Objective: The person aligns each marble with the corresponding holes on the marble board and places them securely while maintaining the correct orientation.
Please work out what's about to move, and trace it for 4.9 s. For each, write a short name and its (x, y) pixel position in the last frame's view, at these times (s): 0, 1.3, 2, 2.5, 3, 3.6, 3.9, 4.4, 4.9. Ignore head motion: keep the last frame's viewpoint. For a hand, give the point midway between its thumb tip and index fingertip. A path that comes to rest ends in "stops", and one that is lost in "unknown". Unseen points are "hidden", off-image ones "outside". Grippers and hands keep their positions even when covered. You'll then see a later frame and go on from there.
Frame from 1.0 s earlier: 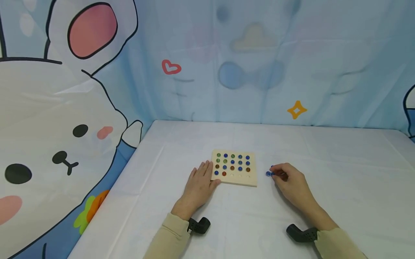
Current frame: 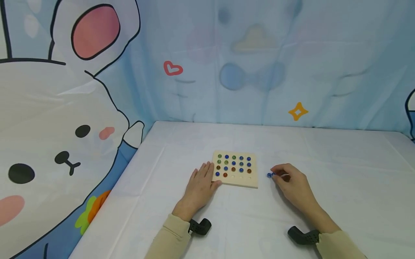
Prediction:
blue glass marble: (273, 175) (255, 171) (240, 173) (235, 175) stops
right hand: (283, 172) (265, 169) (250, 171) (244, 174) (242, 174) (242, 174) (246, 173) (261, 170) (274, 167)

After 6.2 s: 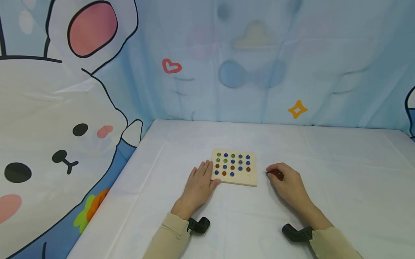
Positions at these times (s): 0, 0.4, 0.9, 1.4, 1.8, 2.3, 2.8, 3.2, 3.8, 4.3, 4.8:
blue glass marble: (268, 173) (267, 173) (266, 172) (258, 169) (248, 170) (241, 173) stops
right hand: (278, 171) (278, 170) (275, 169) (268, 167) (259, 168) (251, 171) (250, 173) (250, 173) (253, 171) (265, 168) (276, 168)

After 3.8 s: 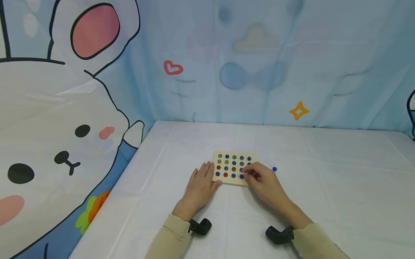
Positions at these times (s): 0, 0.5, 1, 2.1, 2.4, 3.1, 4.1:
dark blue glass marble: (274, 169) hidden hidden (274, 169) (274, 169) (273, 169) (259, 171)
right hand: (255, 172) (266, 169) (278, 169) (284, 168) (284, 167) (283, 168) (268, 170)

